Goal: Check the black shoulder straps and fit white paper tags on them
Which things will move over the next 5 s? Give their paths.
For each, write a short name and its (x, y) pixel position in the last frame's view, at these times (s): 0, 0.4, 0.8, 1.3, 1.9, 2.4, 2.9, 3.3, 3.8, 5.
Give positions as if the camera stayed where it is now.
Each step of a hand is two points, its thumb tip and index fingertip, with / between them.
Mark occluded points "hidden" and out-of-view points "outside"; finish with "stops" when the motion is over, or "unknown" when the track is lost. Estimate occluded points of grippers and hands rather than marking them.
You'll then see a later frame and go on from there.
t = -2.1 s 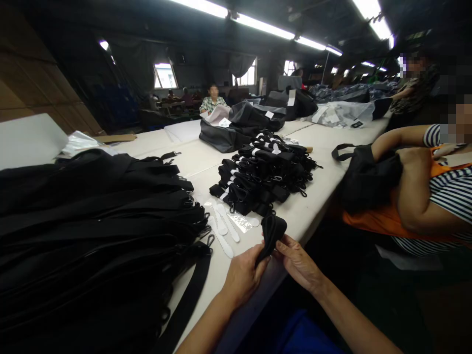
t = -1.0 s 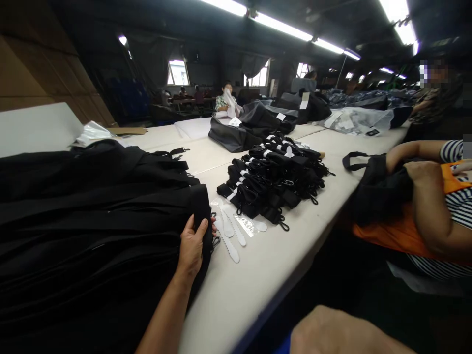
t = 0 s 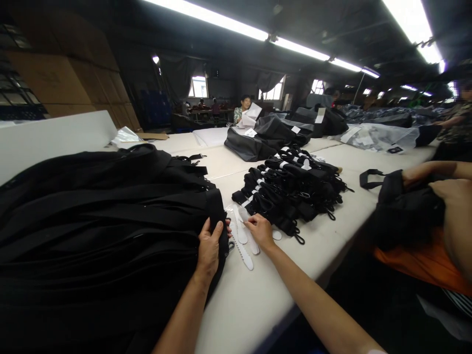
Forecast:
black shoulder strap: (216, 216) (229, 219) (226, 222) (230, 222) (222, 223) (218, 221) (250, 245) (256, 250) (269, 257) (279, 280)
white paper tag: hidden (247, 234) (251, 244) (252, 247) (276, 248) (264, 242) (274, 258) (274, 256) (286, 271) (281, 264)
left hand: (224, 220)/(222, 216) (238, 228)/(231, 217) (238, 230)/(232, 225) (241, 233)/(234, 222) (234, 229)/(228, 224) (228, 221)/(227, 223) (257, 250)/(253, 246) (262, 253)/(260, 252) (268, 247)/(270, 255) (285, 271)/(288, 263)
right hand: (245, 220)/(247, 225) (246, 227)/(245, 234) (243, 231)/(241, 235) (242, 232)/(241, 239) (265, 233)/(261, 238) (253, 233)/(254, 239) (254, 237)/(260, 243) (260, 246)/(261, 249) (274, 244)/(269, 255) (286, 270)/(281, 270)

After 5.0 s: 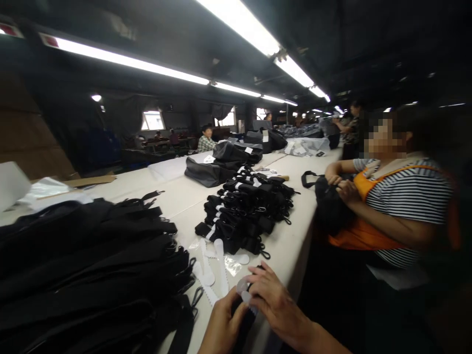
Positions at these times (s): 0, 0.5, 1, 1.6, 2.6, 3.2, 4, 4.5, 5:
black shoulder strap: (246, 315) (247, 303) (242, 306) (244, 317) (243, 316) (240, 315) (242, 317) (239, 315) (246, 300)
white paper tag: (246, 294) (239, 289) (235, 291) (236, 300) (232, 297) (233, 294) (238, 291) (234, 297) (237, 291)
right hand: (251, 300)/(245, 302) (237, 287)/(242, 292) (237, 287)/(242, 290) (236, 290)/(240, 294) (237, 293)/(233, 295) (241, 294)/(237, 295) (239, 286)/(240, 305) (237, 288)/(246, 308) (242, 289)/(242, 298)

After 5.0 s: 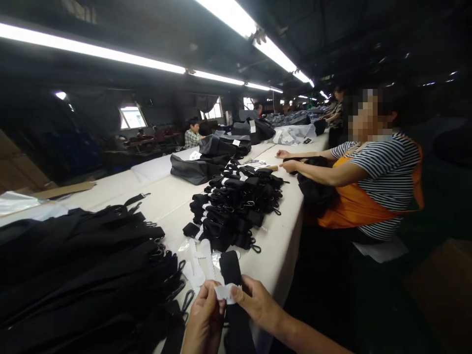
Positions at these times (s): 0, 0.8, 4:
black shoulder strap: (235, 300) (219, 209) hidden
left hand: (217, 285)/(216, 296) (212, 282)/(215, 291) outside/(367, 312)
right hand: (230, 289)/(231, 297) (208, 203)/(208, 194) (333, 335)/(301, 297)

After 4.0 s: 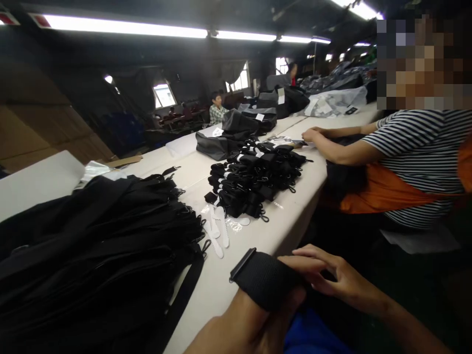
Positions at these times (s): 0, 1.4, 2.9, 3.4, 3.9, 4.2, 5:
black shoulder strap: (264, 279) (277, 242) (252, 241) (301, 254) (307, 262) (309, 262) (265, 229)
left hand: (309, 286)/(326, 263) (256, 192)/(291, 190) (243, 274)/(247, 277) (285, 274)/(279, 257) (303, 281)/(287, 246) (310, 279)/(287, 240) (263, 244)/(262, 231)

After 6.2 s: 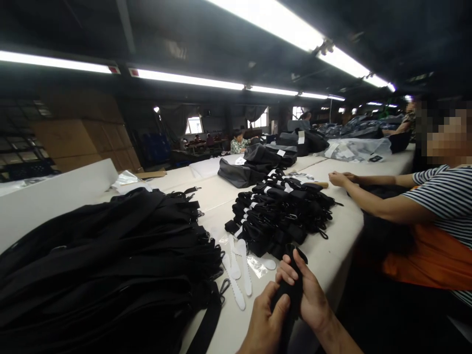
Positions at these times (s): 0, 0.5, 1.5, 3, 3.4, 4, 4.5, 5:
black shoulder strap: (289, 290) (267, 285) (236, 260) (244, 270) (251, 274) (262, 280) (272, 286) (253, 282)
white paper tag: hidden hidden hidden (257, 264) (273, 287) (272, 291) (272, 298) (309, 253)
left hand: (288, 293)/(292, 289) (264, 271)/(271, 270) (234, 260)/(237, 255) (244, 264)/(244, 265) unknown
right hand: (294, 250)/(290, 261) (274, 237)/(270, 250) (236, 253)/(240, 263) unknown

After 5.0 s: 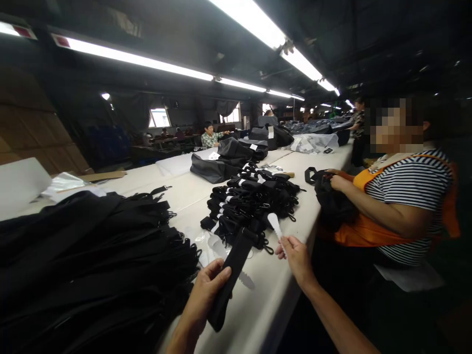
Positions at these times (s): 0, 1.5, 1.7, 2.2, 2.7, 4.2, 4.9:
black shoulder strap: (231, 275) (248, 287) (260, 300) stops
white paper tag: (280, 237) (265, 287) (280, 306) (253, 284) (253, 283) (246, 280) (254, 288)
left hand: (233, 267)/(231, 268) (252, 277)/(254, 283) (261, 286)/(263, 291) (254, 289)/(256, 284) (248, 283)/(254, 281) (242, 286)/(247, 282) (248, 276)/(247, 288)
right hand: (279, 235)/(277, 245) (261, 284)/(263, 282) (270, 289)/(268, 296) (261, 294)/(256, 295) (252, 279)/(250, 283) (248, 280)/(247, 279) (253, 277)/(257, 285)

